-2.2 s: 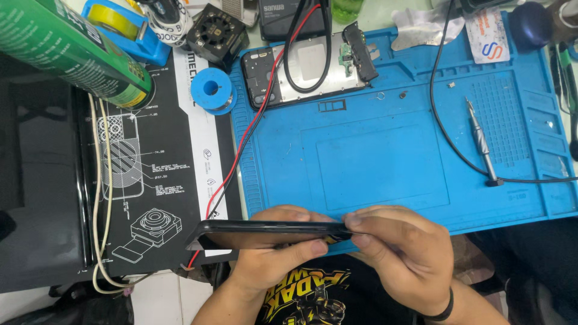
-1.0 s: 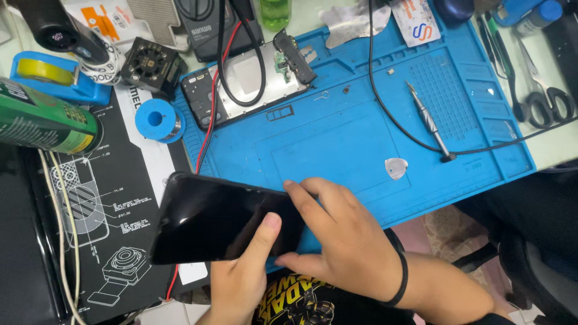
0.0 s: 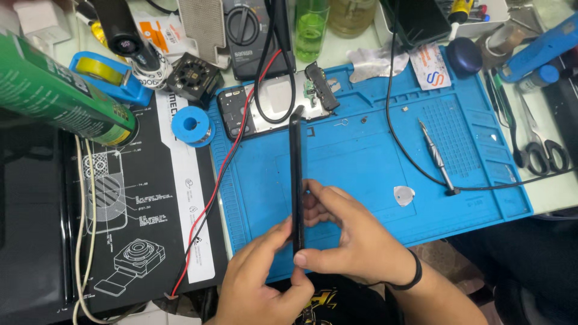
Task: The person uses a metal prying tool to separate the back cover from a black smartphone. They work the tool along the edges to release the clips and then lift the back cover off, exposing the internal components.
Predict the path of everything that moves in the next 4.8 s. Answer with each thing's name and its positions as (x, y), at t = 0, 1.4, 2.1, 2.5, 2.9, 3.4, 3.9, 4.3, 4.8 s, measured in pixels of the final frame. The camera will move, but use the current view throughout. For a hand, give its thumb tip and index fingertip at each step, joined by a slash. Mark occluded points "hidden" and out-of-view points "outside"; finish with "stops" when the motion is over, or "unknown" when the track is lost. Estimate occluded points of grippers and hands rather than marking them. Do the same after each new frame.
black smartphone: (297, 188) (292, 207) (240, 191) (231, 193) (250, 192) (253, 194) (256, 193) (260, 201) (257, 211)
left hand: (297, 271)/(290, 220) (323, 301)/(287, 206) (274, 208)/(245, 190) (254, 203)/(234, 195) (295, 233)/(245, 172) (299, 243)/(253, 171) (299, 236)/(261, 175) (295, 236)/(263, 184) (277, 228)/(260, 190)
right hand: (301, 262)/(303, 183) (314, 283)/(286, 215) (284, 261)/(282, 186) (306, 249)/(290, 219) (310, 256)/(302, 229) (312, 257)/(308, 234) (313, 263)/(305, 228) (305, 271)/(292, 221) (390, 207)/(394, 176)

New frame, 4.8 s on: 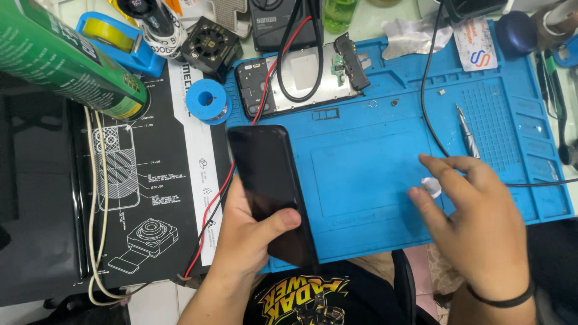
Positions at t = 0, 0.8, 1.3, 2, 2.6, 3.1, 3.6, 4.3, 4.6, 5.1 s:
black smartphone: (273, 194) (257, 217) (258, 217) (262, 225) (264, 233) (254, 215) (263, 201) (268, 206) (267, 208) (268, 214)
metal prying pick: (432, 187) (339, 214) (336, 212) (328, 205) (320, 202) (324, 199) (343, 207) (334, 198) (332, 206) (337, 217)
left hand: (294, 213)/(276, 172) (289, 225)/(271, 213) (296, 223)/(283, 212) (302, 225)/(280, 221) (303, 225)/(276, 227) (298, 220)/(277, 210) (275, 201)/(270, 181) (286, 219)/(284, 199) (285, 221)/(277, 198) (295, 232)/(296, 217)
right hand: (414, 197)/(421, 165) (344, 226)/(354, 212) (336, 216)/(345, 208) (334, 214)/(338, 205) (322, 206)/(327, 200) (325, 208)/(327, 199) (343, 217)/(346, 207) (326, 211)/(332, 193) (324, 215)/(328, 202) (326, 222)/(338, 207)

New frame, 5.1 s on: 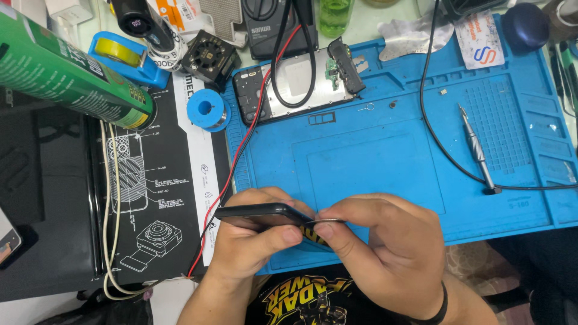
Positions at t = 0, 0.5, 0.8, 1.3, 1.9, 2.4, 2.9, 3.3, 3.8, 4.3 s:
black smartphone: (267, 217) (268, 219) (267, 220) (286, 230) (286, 220) (284, 216) (277, 225) (272, 231) (270, 226) (269, 224)
metal prying pick: (327, 221) (319, 232) (326, 226) (343, 228) (340, 210) (344, 212) (337, 228) (332, 236) (326, 232) (317, 232)
left hand: (294, 235)/(295, 220) (301, 237)/(294, 212) (297, 234)/(293, 217) (302, 243)/(301, 231) (309, 233)/(302, 219) (302, 228)/(302, 203) (301, 241)/(299, 215) (288, 250)/(290, 220) (264, 234)/(280, 208) (266, 233)/(278, 207)
right hand: (322, 226)/(333, 211) (313, 227)/(325, 215) (323, 232)/(331, 218) (342, 241)/(345, 227) (338, 222)/(347, 208) (335, 220)/(342, 208) (334, 234)/(341, 224) (329, 242)/(335, 233) (325, 240)/(329, 230) (318, 238)/(320, 229)

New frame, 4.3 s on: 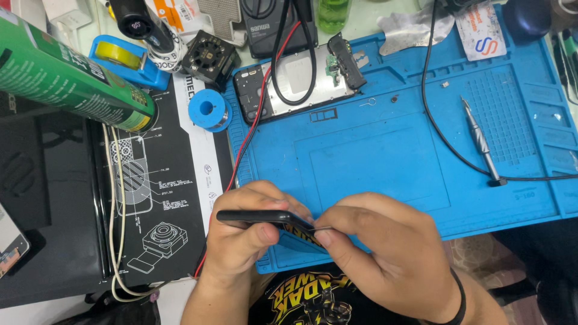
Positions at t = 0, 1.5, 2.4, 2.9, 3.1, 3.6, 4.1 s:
black smartphone: (274, 222) (270, 238) (277, 237) (267, 237) (268, 226) (275, 206) (279, 213)
metal prying pick: (322, 228) (323, 241) (332, 238) (318, 233) (324, 220) (338, 206) (344, 207)
left hand: (271, 231)/(282, 205) (285, 253)/(285, 226) (299, 249)/(296, 223) (300, 243)/(294, 220) (296, 238)/(293, 213) (301, 219)/(298, 192) (303, 231)/(301, 200)
right hand: (323, 235)/(325, 225) (318, 250)/(322, 239) (331, 243)/(338, 234) (315, 230)/(325, 222) (323, 229)/(329, 221) (331, 218)/(335, 203) (347, 219)/(342, 197)

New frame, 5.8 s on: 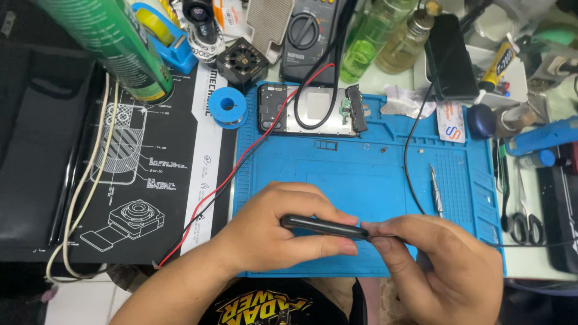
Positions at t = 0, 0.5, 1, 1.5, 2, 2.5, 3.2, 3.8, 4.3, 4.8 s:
black smartphone: (324, 227) (329, 221) (334, 224) (332, 229) (330, 235) (330, 231) (339, 227) (335, 221) (326, 223) (344, 219)
metal prying pick: (383, 237) (370, 231) (385, 224) (381, 230) (374, 232) (368, 234) (363, 224) (337, 241) (337, 230) (376, 211)
left hand: (343, 254)/(350, 226) (350, 249)/(356, 220) (354, 253)/(357, 222) (353, 256)/(356, 226) (350, 256)/(360, 228) (353, 258)/(359, 226) (363, 254)/(358, 227) (356, 242)/(363, 216) (354, 247)/(347, 225) (364, 244)/(360, 220)
right hand: (373, 234)/(386, 220) (377, 227)/(381, 228) (392, 236)/(397, 217) (387, 245)/(385, 222) (365, 241)/(355, 226) (382, 251)/(382, 233) (375, 243)/(368, 214) (353, 232)/(343, 221) (357, 241)/(344, 226) (379, 219)/(378, 198)

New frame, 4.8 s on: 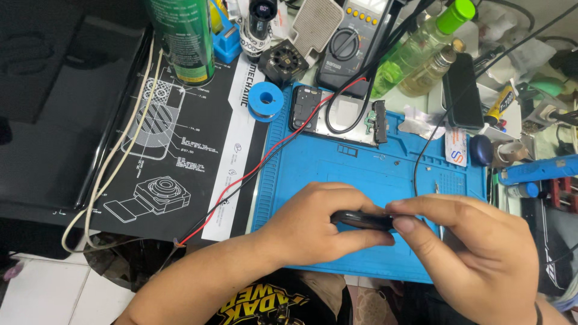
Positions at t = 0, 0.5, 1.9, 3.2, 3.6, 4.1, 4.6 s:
black smartphone: (363, 220) (369, 224) (371, 224) (365, 212) (358, 218) (349, 236) (338, 238)
metal prying pick: (397, 216) (387, 222) (395, 236) (424, 202) (405, 207) (385, 212) (385, 212)
left hand: (381, 245)/(377, 223) (386, 249)/(383, 224) (389, 247)/(394, 223) (384, 236)/(376, 211) (375, 243)/(367, 218) (366, 259)/(363, 231) (355, 262)/(355, 230)
right hand: (398, 223)/(401, 204) (395, 231)/(393, 215) (403, 238)/(406, 225) (425, 211)/(431, 196) (386, 223)/(384, 205) (431, 293)/(438, 268) unknown

